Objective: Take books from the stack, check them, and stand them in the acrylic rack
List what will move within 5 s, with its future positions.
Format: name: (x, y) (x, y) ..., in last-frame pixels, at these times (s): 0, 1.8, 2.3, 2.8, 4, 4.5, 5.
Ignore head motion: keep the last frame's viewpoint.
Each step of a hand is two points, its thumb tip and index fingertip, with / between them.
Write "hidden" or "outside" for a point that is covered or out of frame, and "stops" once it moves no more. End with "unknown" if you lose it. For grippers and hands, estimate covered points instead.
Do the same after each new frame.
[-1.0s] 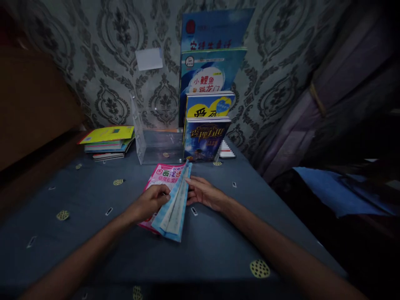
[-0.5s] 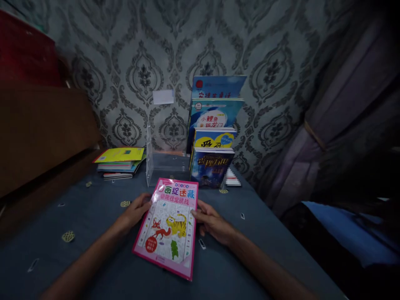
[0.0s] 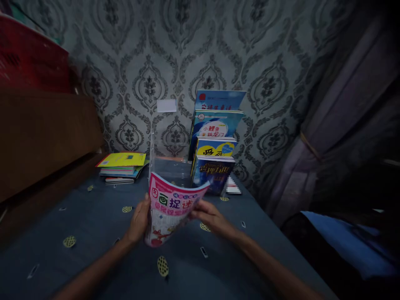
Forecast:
pink picture book with tiger and fox: (170, 210) (172, 102) (171, 114) (173, 117) stops
left hand: (150, 190)/(159, 200) (158, 109)/(161, 102) (163, 115)/(166, 114) (161, 122)/(166, 117) unknown
right hand: (190, 211)/(183, 204) (187, 99)/(184, 101) (188, 89)/(187, 84) (186, 94)/(186, 94) (192, 93)/(187, 93) (192, 94)/(187, 94) (191, 95)/(186, 90)

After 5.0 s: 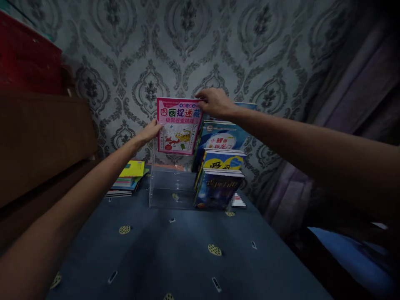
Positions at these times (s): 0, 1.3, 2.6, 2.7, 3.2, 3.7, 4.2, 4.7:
yellow book with red edge: (132, 169) (113, 178) (143, 275) (143, 271) (170, 277) (194, 287) (192, 289) (188, 286)
left hand: (164, 125)/(165, 123) (119, 189)/(125, 187) (129, 181)/(125, 177) (130, 182)/(126, 177) (146, 269)/(148, 241) (161, 271)/(159, 266) (161, 270)/(158, 264) (157, 269)/(160, 246)
right hand: (199, 104)/(193, 98) (165, 196)/(149, 200) (158, 282)/(147, 261) (158, 283)/(147, 261) (185, 292)/(170, 267) (169, 266)/(152, 253) (157, 243)/(151, 227) (186, 260)/(180, 236)

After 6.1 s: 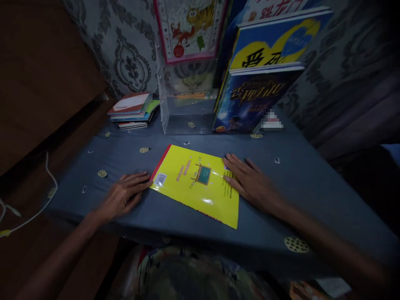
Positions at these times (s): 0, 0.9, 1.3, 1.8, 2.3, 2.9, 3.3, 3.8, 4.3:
yellow book with red edge: (198, 181) (194, 186) (194, 189) (193, 189) (194, 187) (195, 187) (192, 186) (197, 187) (198, 183)
left hand: (141, 191)/(156, 183) (172, 157)/(173, 147) (172, 157)/(173, 147) (166, 162)/(165, 149) (157, 163)/(156, 152) (199, 161)/(204, 154) (216, 163)/(223, 157) (216, 249)/(233, 229) (209, 225)/(227, 215)
right hand: (225, 177)/(219, 160) (219, 204)/(213, 203) (177, 167)/(176, 154) (208, 166)/(202, 152) (210, 166)/(204, 152) (226, 155)/(217, 140) (225, 154)/(217, 139) (221, 159)/(214, 146) (222, 158)/(212, 147)

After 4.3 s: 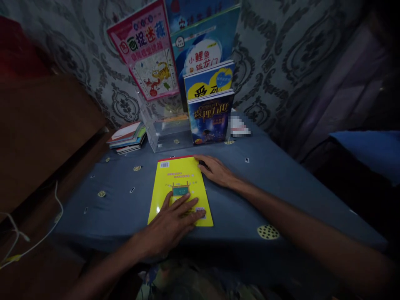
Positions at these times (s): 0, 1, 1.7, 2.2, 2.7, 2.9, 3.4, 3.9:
yellow book with red edge: (180, 189) (180, 173) (177, 174) (177, 177) (178, 177) (177, 178) (177, 178) (178, 175)
left hand: (191, 225)/(205, 212) (159, 164)/(163, 160) (150, 203)/(160, 196) (170, 168)/(172, 162) (187, 157)/(194, 152) (187, 157)/(194, 152) (190, 163)/(197, 163) (195, 199)/(210, 200)
right hand: (199, 165)/(191, 157) (194, 173)/(190, 166) (193, 175)/(188, 168) (188, 180)/(186, 174) (191, 179)/(187, 174) (198, 164)/(188, 156) (195, 154)/(188, 148) (192, 158)/(188, 150)

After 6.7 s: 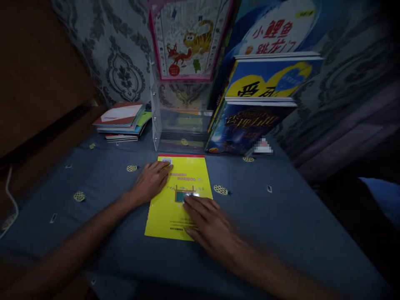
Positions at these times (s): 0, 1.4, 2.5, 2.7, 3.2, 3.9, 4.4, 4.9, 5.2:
yellow book with red edge: (181, 193) (186, 195) (185, 191) (185, 192) (184, 189) (186, 188) (184, 189) (183, 190) (173, 189)
left hand: (167, 175)/(173, 168) (172, 176)/(173, 159) (185, 170)/(185, 157) (199, 170)/(201, 158) (205, 177)/(211, 169) (194, 237)/(221, 239) (194, 238)/(216, 235) (175, 233)/(187, 209) (160, 223)/(173, 201)
right hand: (184, 232)/(174, 209) (196, 170)/(194, 160) (210, 160)/(201, 152) (214, 158)/(204, 149) (211, 159)/(202, 151) (205, 164)/(200, 155) (201, 190)/(198, 172) (200, 200)/(194, 180) (188, 199)/(181, 179)

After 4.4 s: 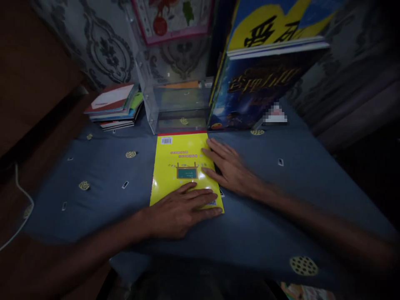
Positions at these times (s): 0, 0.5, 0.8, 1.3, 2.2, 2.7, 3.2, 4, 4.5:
yellow book with red edge: (185, 170) (184, 171) (174, 171) (173, 170) (175, 169) (169, 170) (167, 172) (168, 175) (167, 169)
left hand: (197, 216)/(220, 211) (178, 212)/(188, 189) (163, 204)/(173, 182) (156, 159)/(158, 146) (151, 159)/(157, 150) (140, 174)/(153, 170) (137, 175)/(152, 170) (145, 170)/(147, 157) (146, 165)/(153, 151)
right hand: (203, 169)/(199, 152) (203, 179)/(195, 159) (190, 180)/(181, 160) (170, 171)/(164, 157) (185, 150)/(181, 138) (165, 174)/(159, 168) (154, 228)/(141, 202) (190, 244)/(178, 211) (204, 181)/(211, 155)

